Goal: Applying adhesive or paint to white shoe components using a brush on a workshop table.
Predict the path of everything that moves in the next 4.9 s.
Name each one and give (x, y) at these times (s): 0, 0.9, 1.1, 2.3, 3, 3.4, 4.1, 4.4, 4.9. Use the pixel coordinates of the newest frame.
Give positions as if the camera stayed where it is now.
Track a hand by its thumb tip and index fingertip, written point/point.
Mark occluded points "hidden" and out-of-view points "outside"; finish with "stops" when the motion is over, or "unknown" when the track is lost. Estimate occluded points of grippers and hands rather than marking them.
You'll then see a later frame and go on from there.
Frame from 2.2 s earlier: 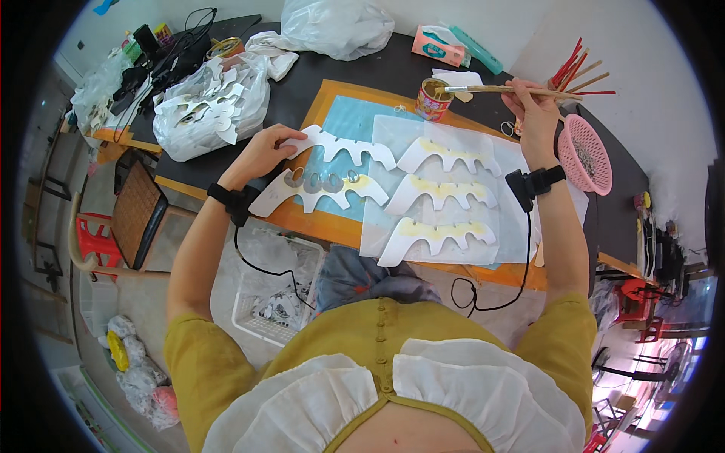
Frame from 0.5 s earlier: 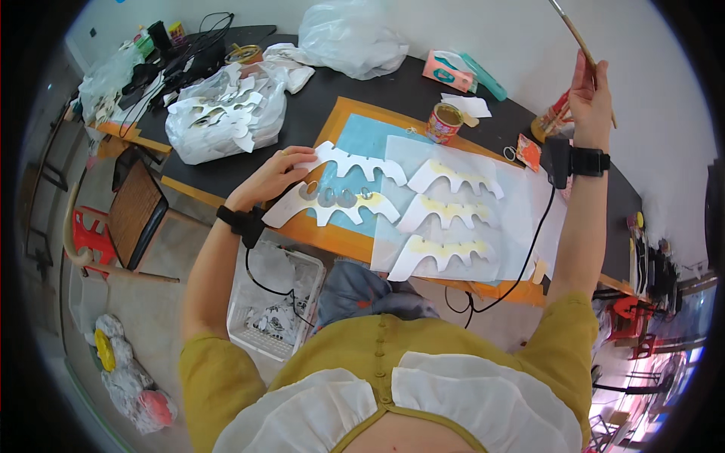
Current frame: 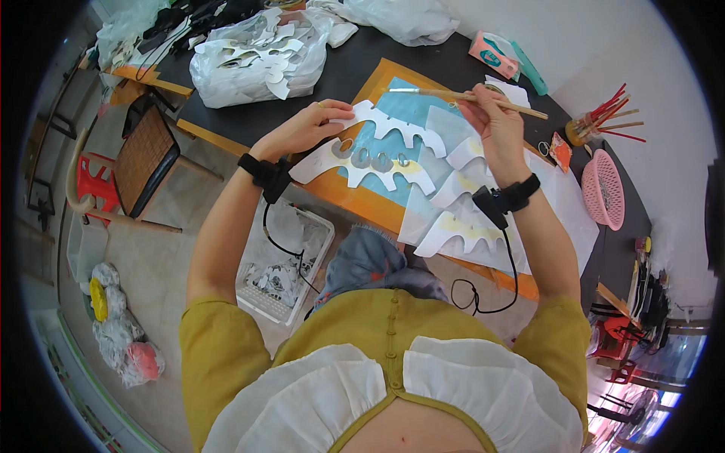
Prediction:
wooden-handled glue brush: (464, 96) (450, 99) (447, 102) (446, 114) (453, 113) (450, 115) (465, 126) (471, 132) (569, 112)
right hand: (481, 88)/(475, 89) (456, 91)/(455, 94) (455, 92)/(454, 95) (437, 115)/(435, 106) (445, 109)/(444, 106) (440, 113)/(439, 108) (454, 129)/(450, 119) (461, 135)/(454, 126) (570, 110)/(567, 104)

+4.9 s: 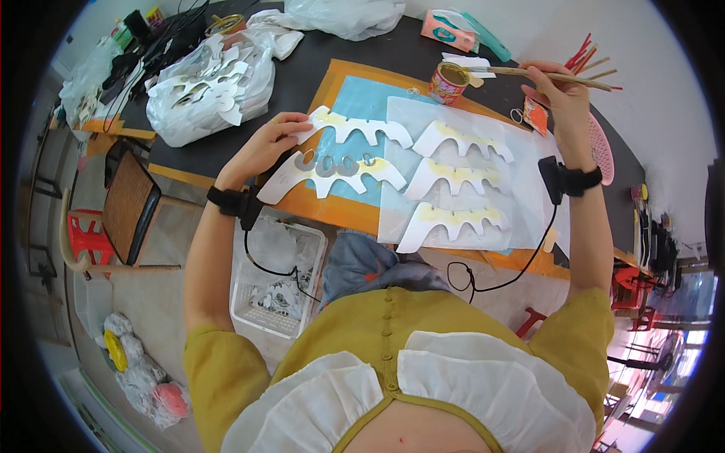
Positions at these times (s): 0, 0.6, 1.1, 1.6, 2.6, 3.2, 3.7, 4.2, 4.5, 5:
wooden-handled glue brush: (532, 72) (524, 82) (547, 65) (547, 45) (429, 107) (430, 106) (438, 108) (443, 114) (452, 116) (473, 121)
right hand: (533, 70)/(528, 65) (534, 77)/(529, 74) (565, 69)/(559, 66) (578, 60)/(569, 50) (439, 97)/(433, 96) (434, 101)/(430, 96) (438, 105)/(434, 99) (442, 111)/(439, 107) (454, 115)/(450, 114) (470, 123)/(467, 125)

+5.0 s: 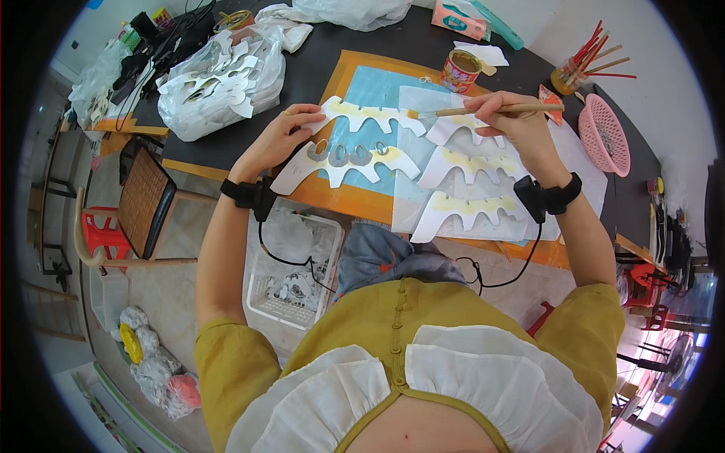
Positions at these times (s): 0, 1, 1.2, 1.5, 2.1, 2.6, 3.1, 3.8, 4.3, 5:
wooden-handled glue brush: (486, 109) (540, 64) (533, 65) (538, 59) (585, 31) (467, 94) (467, 98) (479, 109) (483, 107) (484, 104)
right hand: (483, 111)/(480, 113) (546, 57)/(543, 54) (534, 59)/(532, 54) (553, 61)/(547, 56) (608, 44)/(599, 32) (481, 83)/(475, 81) (479, 87)/(472, 86) (492, 104)/(489, 98) (492, 104)/(492, 100) (501, 102)/(504, 100)

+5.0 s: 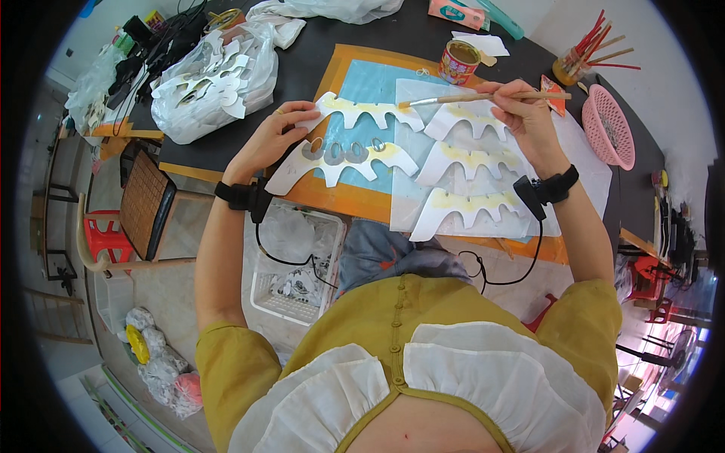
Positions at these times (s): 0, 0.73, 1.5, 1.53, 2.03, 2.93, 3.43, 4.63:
wooden-handled glue brush: (484, 96) (467, 98) (459, 95) (460, 95) (458, 96) (438, 91) (438, 89) (467, 106)
left hand: (304, 131)/(320, 118) (299, 127)/(308, 109) (370, 162)/(365, 133) (368, 161)/(363, 132) (375, 160)/(378, 127) (376, 169)/(376, 133) (371, 161)/(375, 132) (300, 123)/(311, 115)
right hand: (501, 94)/(504, 93) (473, 98)/(473, 99) (464, 96)/(464, 94) (465, 96)/(465, 94) (462, 98)/(462, 96) (439, 94)/(441, 94) (437, 89)/(437, 91) (476, 105)/(477, 103)

